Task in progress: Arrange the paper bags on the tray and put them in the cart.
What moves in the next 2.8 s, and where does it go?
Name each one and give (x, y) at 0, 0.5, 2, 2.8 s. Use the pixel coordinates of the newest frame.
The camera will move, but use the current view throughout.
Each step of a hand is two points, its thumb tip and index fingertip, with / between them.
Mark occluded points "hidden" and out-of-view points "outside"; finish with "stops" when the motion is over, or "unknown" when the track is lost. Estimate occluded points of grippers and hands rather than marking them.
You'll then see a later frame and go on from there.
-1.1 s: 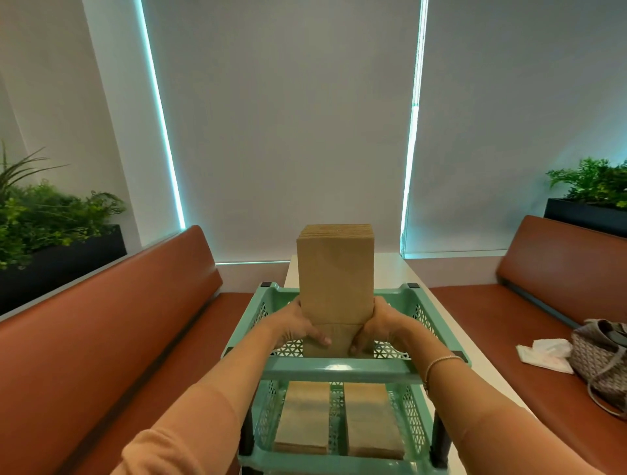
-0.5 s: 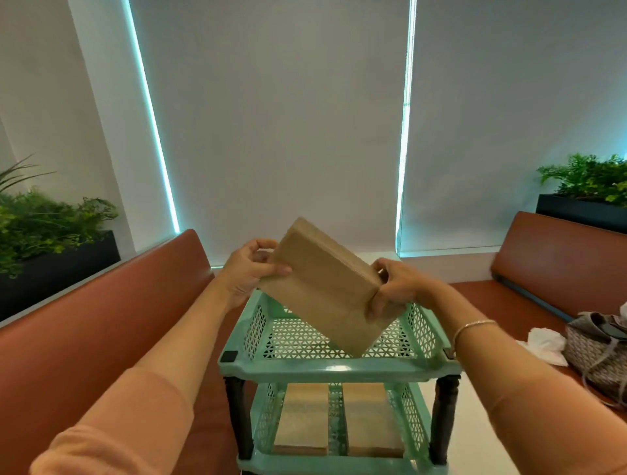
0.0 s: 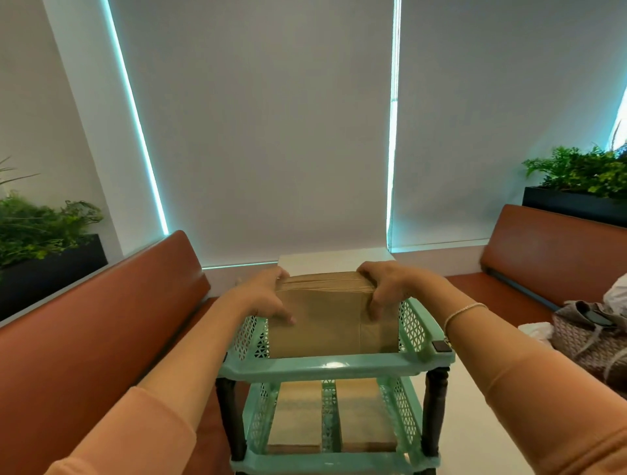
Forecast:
left hand: (299, 321)/(292, 277) (332, 329)/(325, 272) (293, 318)/(296, 302) (292, 317)/(289, 322)
right hand: (368, 316)/(355, 278) (367, 313)/(355, 279) (382, 322)/(364, 292) (368, 298)/(374, 307)

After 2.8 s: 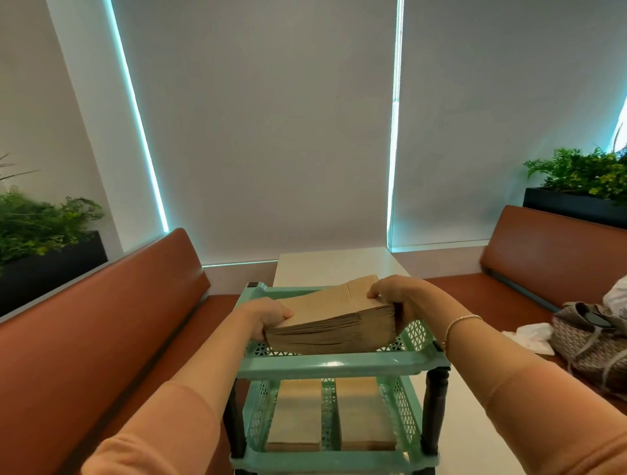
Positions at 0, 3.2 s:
left hand: (293, 315)/(290, 321) (311, 298)/(280, 307)

